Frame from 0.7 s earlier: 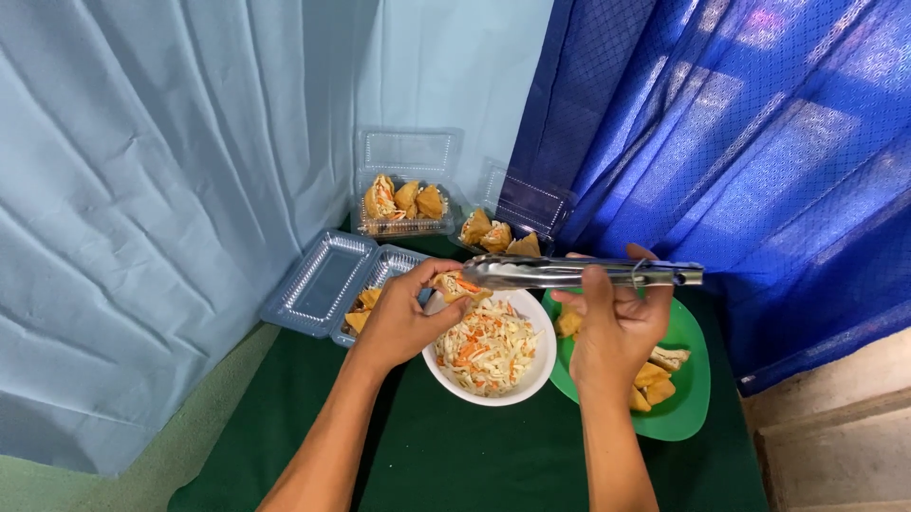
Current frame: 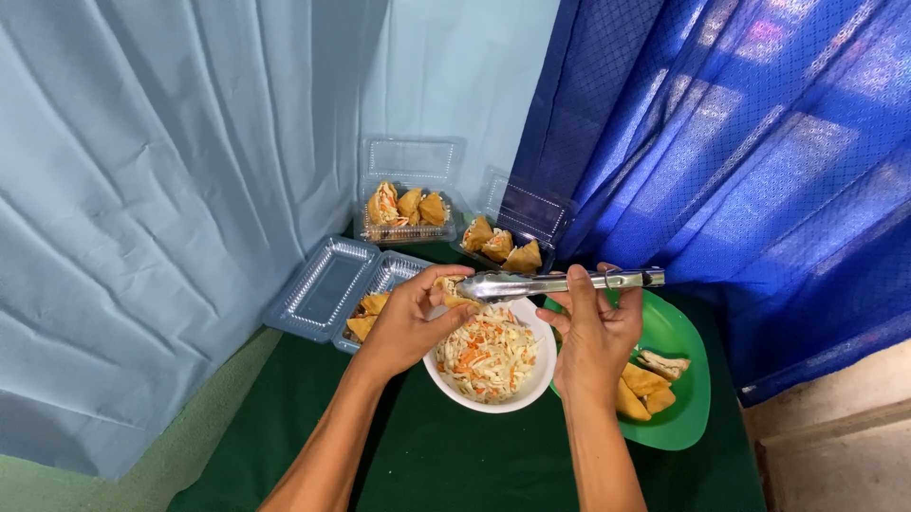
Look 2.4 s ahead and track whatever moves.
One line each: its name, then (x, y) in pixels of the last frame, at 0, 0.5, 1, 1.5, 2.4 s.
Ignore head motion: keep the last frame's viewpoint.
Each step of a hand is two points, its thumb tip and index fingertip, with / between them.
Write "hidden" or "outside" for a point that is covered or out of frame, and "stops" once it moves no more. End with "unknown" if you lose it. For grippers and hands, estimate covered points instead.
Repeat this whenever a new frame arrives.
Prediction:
metal tongs: (561, 283) (563, 282) (565, 286) (536, 289) (543, 288)
fried tofu pocket stuffed with shredded vegetables: (455, 294) (455, 286) (434, 263) stops
left hand: (475, 315)/(476, 272) (469, 309)/(466, 266) (446, 278)/(438, 244) (448, 281)/(439, 245) (446, 286)/(438, 250)
right hand: (580, 272)/(604, 270) (594, 270)/(610, 273) (557, 278)/(596, 256) (520, 288)/(556, 262) (534, 283)/(571, 258)

